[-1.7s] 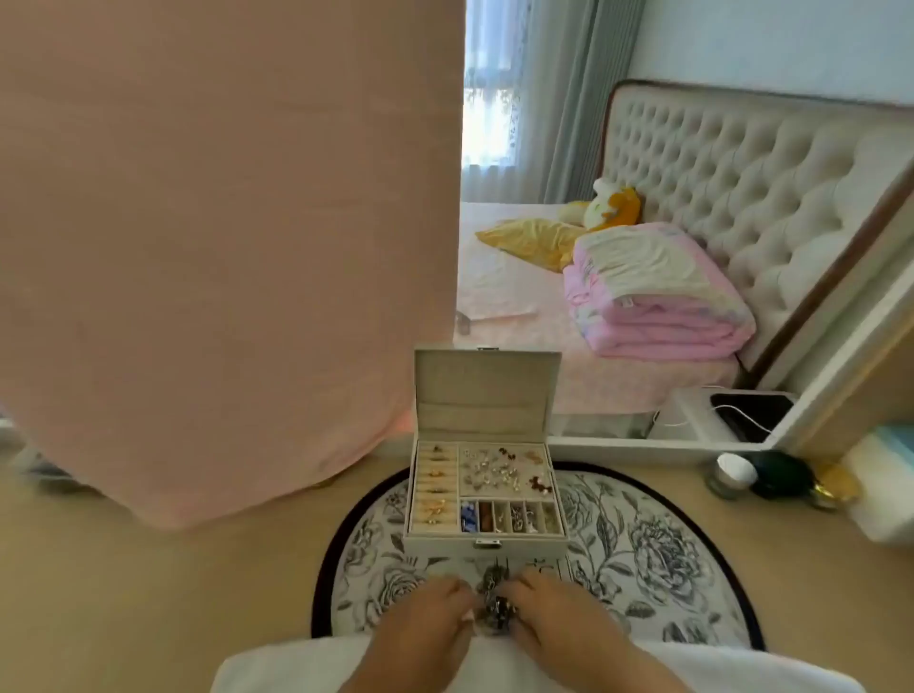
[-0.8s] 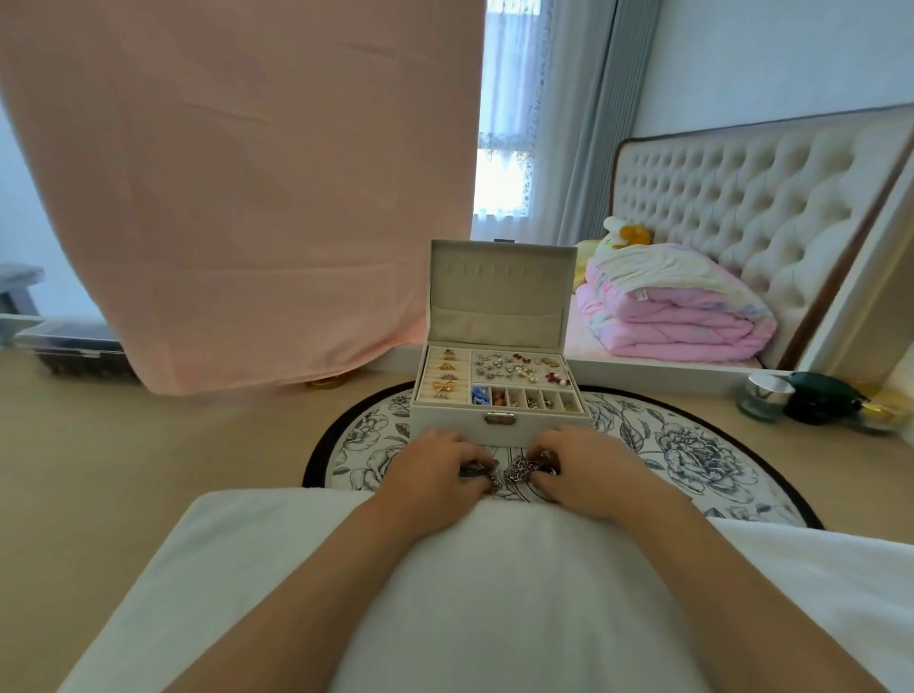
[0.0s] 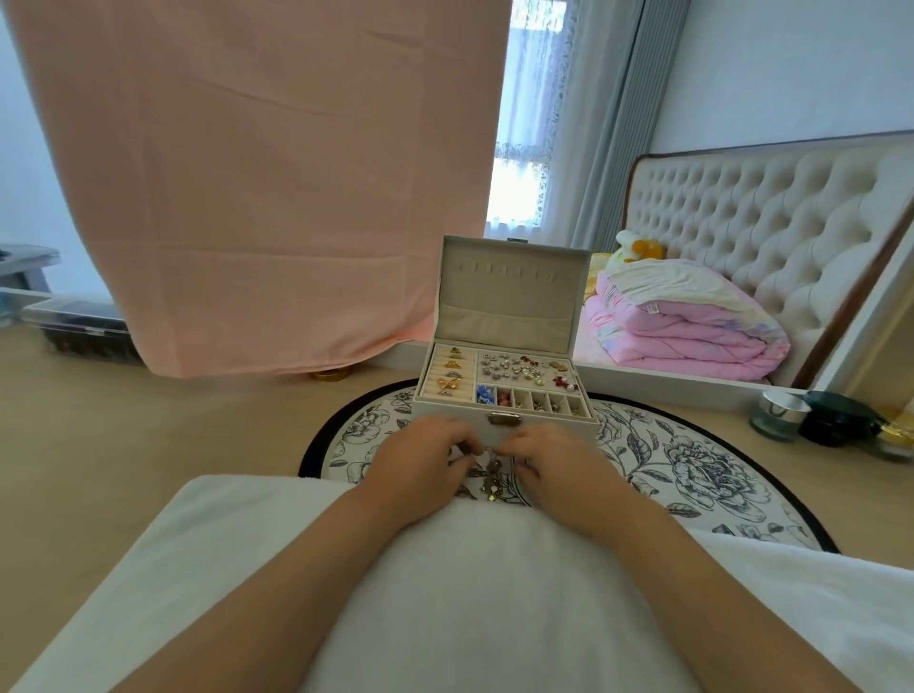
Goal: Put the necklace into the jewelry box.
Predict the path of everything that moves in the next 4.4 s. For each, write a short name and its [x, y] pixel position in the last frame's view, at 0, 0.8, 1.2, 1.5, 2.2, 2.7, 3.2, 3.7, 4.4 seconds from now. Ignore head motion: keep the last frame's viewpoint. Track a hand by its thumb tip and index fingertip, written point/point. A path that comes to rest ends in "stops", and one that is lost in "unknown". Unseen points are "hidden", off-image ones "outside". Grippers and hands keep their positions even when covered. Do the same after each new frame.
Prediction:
thin gold necklace: [491, 486] [491, 486] [501, 484] [509, 482] [512, 476] [508, 483] [514, 478] [508, 481] [511, 485]
left hand: [478, 451]/[484, 447] [428, 432]/[426, 434] [452, 446]/[452, 448] [387, 431]/[399, 424] [450, 450]/[452, 452] [488, 450]/[495, 452] [518, 439]/[527, 434] [472, 464]/[480, 456] [496, 459]/[506, 463]
right hand: [513, 462]/[487, 447] [509, 455]/[498, 450] [482, 474]/[483, 443] [513, 465]/[503, 443] [517, 458]/[484, 461] [526, 464]/[525, 468] [536, 409]/[533, 412] [495, 442]/[502, 438] [526, 474]/[522, 473]

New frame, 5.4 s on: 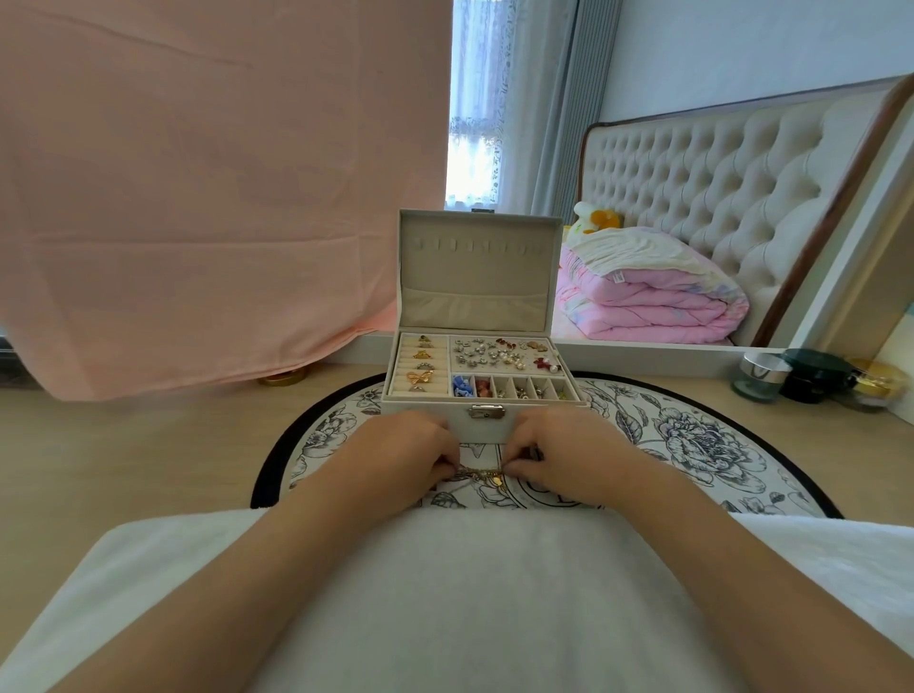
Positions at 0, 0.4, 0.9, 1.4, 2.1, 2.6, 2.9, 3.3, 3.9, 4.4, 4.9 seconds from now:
thin gold necklace: [488, 477] [486, 476] [490, 476] [497, 473] [499, 469] [482, 458] [476, 466] [474, 464] [488, 453] [481, 438] [486, 422]
left hand: [461, 455]/[467, 453] [436, 435]/[433, 439] [425, 440]/[435, 438] [411, 438]/[413, 434] [437, 476]/[434, 479] [486, 478]/[479, 458] [465, 461]/[463, 464] [459, 442]/[456, 445] [469, 451]/[474, 458] [458, 433]/[462, 445] [468, 445]/[469, 461]
right hand: [502, 462]/[498, 463] [502, 464]/[502, 461] [522, 452]/[514, 457] [541, 454]/[544, 459] [524, 436]/[525, 444] [504, 429]/[497, 435] [499, 446]/[493, 443] [476, 459]/[482, 459] [496, 420]/[497, 429] [508, 423]/[487, 421] [507, 389]/[490, 380]

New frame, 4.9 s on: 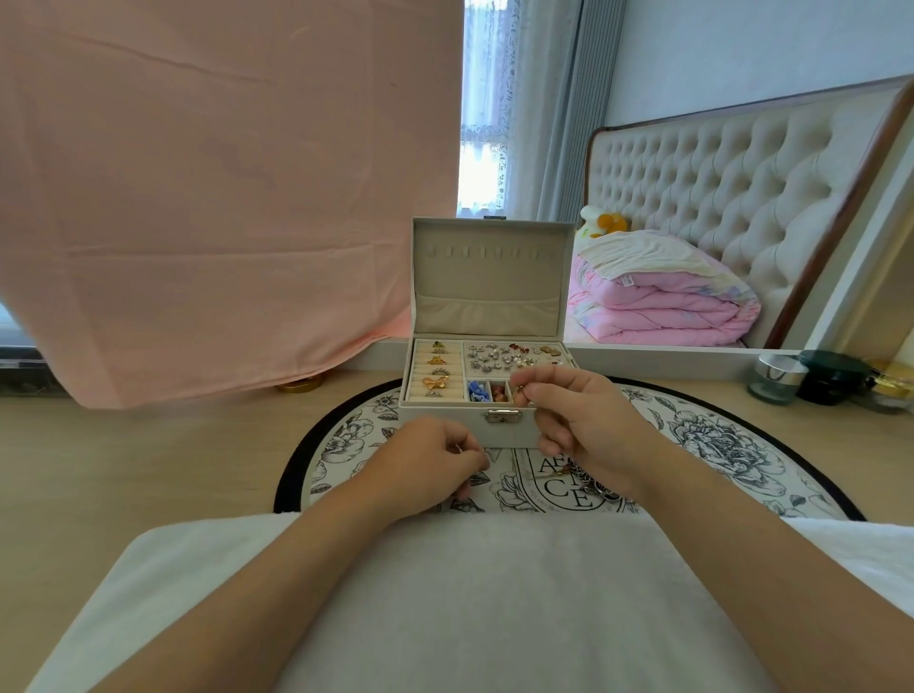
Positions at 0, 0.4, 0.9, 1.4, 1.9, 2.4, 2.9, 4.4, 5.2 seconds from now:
thin gold necklace: [503, 426] [501, 403] [503, 409] [510, 461] [511, 434] [483, 421] [508, 465] [433, 282] [428, 272]
left hand: [485, 449]/[486, 465] [460, 443]/[455, 453] [427, 444]/[426, 443] [468, 454]/[476, 457] [517, 436]/[521, 440] [431, 356]/[431, 379] [491, 385]/[497, 407] [420, 248]/[403, 267] [418, 268]/[434, 267]
right hand: [523, 393]/[507, 384] [543, 372]/[531, 359] [542, 382]/[527, 367] [510, 436]/[508, 447] [510, 389]/[498, 387] [515, 434]/[517, 448] [494, 413]/[482, 401] [437, 238]/[438, 241] [433, 292]/[422, 301]

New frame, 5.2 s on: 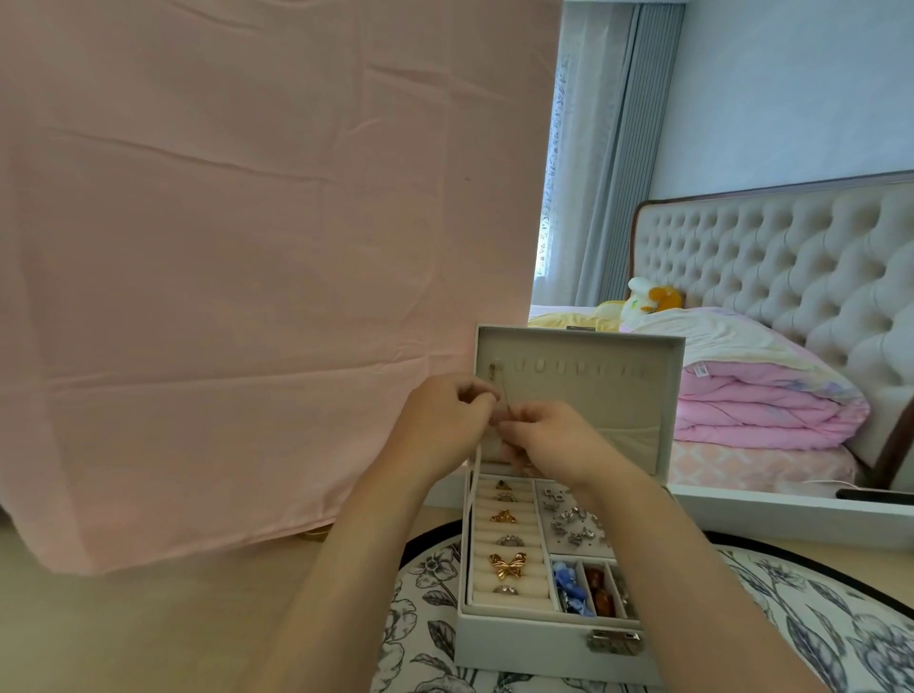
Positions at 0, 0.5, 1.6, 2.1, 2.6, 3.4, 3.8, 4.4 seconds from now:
left hand: [486, 393]/[507, 393] [540, 435]/[552, 437] [504, 450]/[504, 414] [503, 442]/[496, 425] [511, 455]/[506, 414] outside outside outside
right hand: [503, 423]/[487, 434] [529, 401]/[518, 412] [512, 376]/[513, 399] [514, 408]/[504, 398] [536, 442]/[516, 419] outside/[485, 685] outside outside

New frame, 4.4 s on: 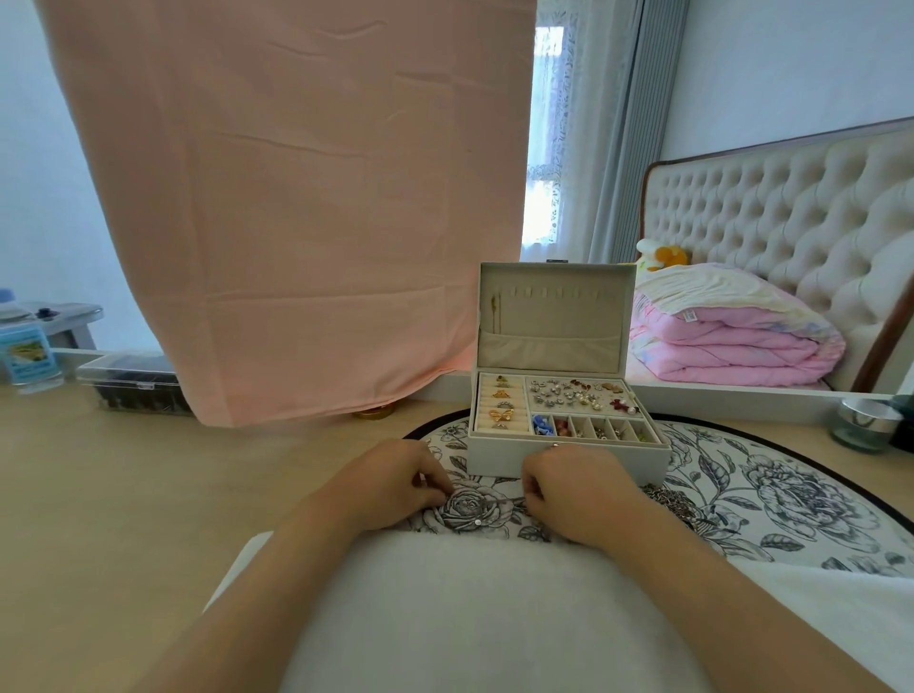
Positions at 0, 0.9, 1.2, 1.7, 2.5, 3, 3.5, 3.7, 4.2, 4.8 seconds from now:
thin silver pendant necklace: [483, 514] [483, 497] [497, 483] [522, 471] [523, 474] [525, 477] [526, 468] [528, 465] [525, 449] [510, 455]
left hand: [445, 493]/[456, 489] [441, 445]/[445, 459] [479, 468]/[487, 466] [519, 456]/[523, 463] [524, 450]/[534, 443] [516, 452]/[523, 430] [523, 450]/[531, 439] [525, 458]/[539, 440] [500, 433]/[498, 442] [485, 396]/[488, 409]
right hand: [527, 479]/[527, 484] [533, 472]/[536, 475] [529, 460]/[529, 471] [528, 446]/[530, 464] [517, 472]/[513, 478] [531, 453]/[528, 467] [527, 460]/[519, 455] [526, 459]/[531, 472] [546, 415]/[572, 456] [584, 380]/[579, 396]

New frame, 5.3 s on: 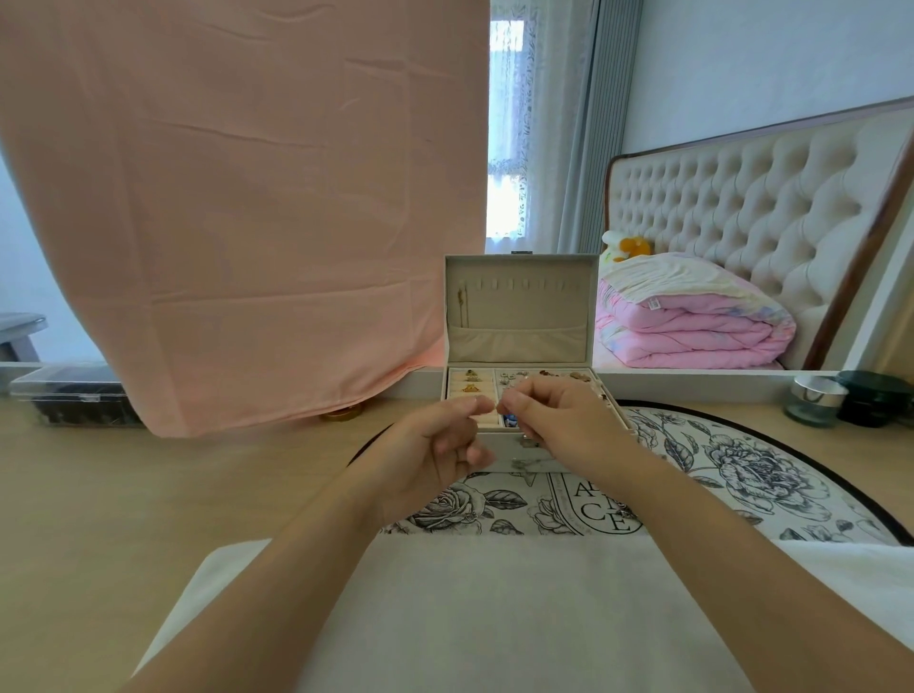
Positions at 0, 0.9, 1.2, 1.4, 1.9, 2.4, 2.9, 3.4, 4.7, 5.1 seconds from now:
thin silver pendant necklace: [514, 457] [468, 506] [466, 506] [463, 503] [463, 445] [473, 444] [487, 438] [496, 447] [475, 420] [491, 429]
left hand: [483, 404]/[499, 412] [397, 442]/[414, 443] [463, 490]/[467, 488] [460, 475]/[458, 481] [456, 409]/[463, 428] [454, 407]/[462, 419] [470, 425]/[474, 449] [492, 410]/[500, 404] [447, 376]/[458, 376] [466, 405]/[476, 410]
right hand: [504, 395]/[500, 416] [489, 498]/[481, 498] [474, 509]/[467, 503] [474, 499]/[474, 500] [476, 471]/[455, 428] [485, 442]/[485, 429] [507, 401]/[505, 403] [501, 411]/[493, 396] [503, 400]/[494, 424] [532, 367]/[529, 391]

